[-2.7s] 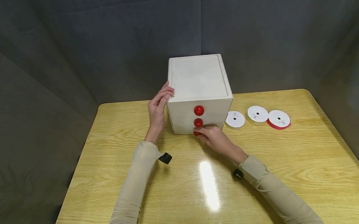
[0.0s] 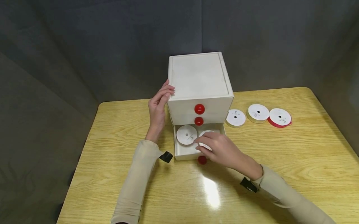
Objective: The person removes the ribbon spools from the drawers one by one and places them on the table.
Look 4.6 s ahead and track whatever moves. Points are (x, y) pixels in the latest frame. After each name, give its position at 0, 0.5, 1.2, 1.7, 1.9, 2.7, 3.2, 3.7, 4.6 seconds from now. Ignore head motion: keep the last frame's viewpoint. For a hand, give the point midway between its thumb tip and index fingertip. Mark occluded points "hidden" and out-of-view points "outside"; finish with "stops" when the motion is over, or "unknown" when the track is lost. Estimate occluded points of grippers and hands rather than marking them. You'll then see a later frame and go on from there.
pink ribbon spool: (187, 135) (187, 135) (185, 136) (185, 137) (185, 141) (193, 139) (215, 132) (236, 126) (253, 130)
right hand: (196, 144) (192, 139) (187, 140) (187, 139) (186, 138) (197, 136) (219, 130) (238, 125) (252, 129)

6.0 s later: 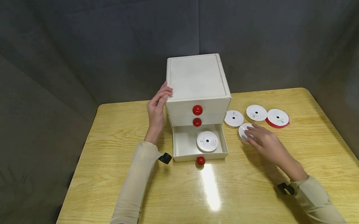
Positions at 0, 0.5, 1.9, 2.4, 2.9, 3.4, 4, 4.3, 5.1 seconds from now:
white ribbon spool: (207, 141) (207, 141) (205, 141) (198, 141) (196, 140) (195, 140) (202, 138) (211, 134) (236, 125)
right hand: (242, 135) (222, 134) (206, 144) (200, 145) (196, 143) (195, 140) (203, 139) (211, 136) (235, 128)

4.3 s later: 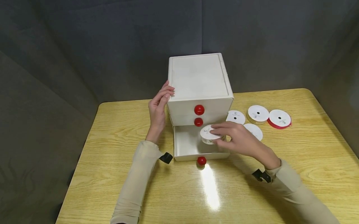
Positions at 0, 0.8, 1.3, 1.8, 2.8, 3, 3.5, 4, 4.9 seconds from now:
white ribbon spool: (213, 134) (238, 126) (255, 124) (270, 130) (275, 136) stops
white bottom drawer with red knob: (201, 144) (201, 144) (201, 144) (201, 144) (201, 144) (201, 144) (201, 144) (200, 143) (198, 133)
right hand: (213, 136) (237, 128) (252, 126) (267, 130) (266, 136) (250, 138) (214, 159) (198, 158) (197, 139)

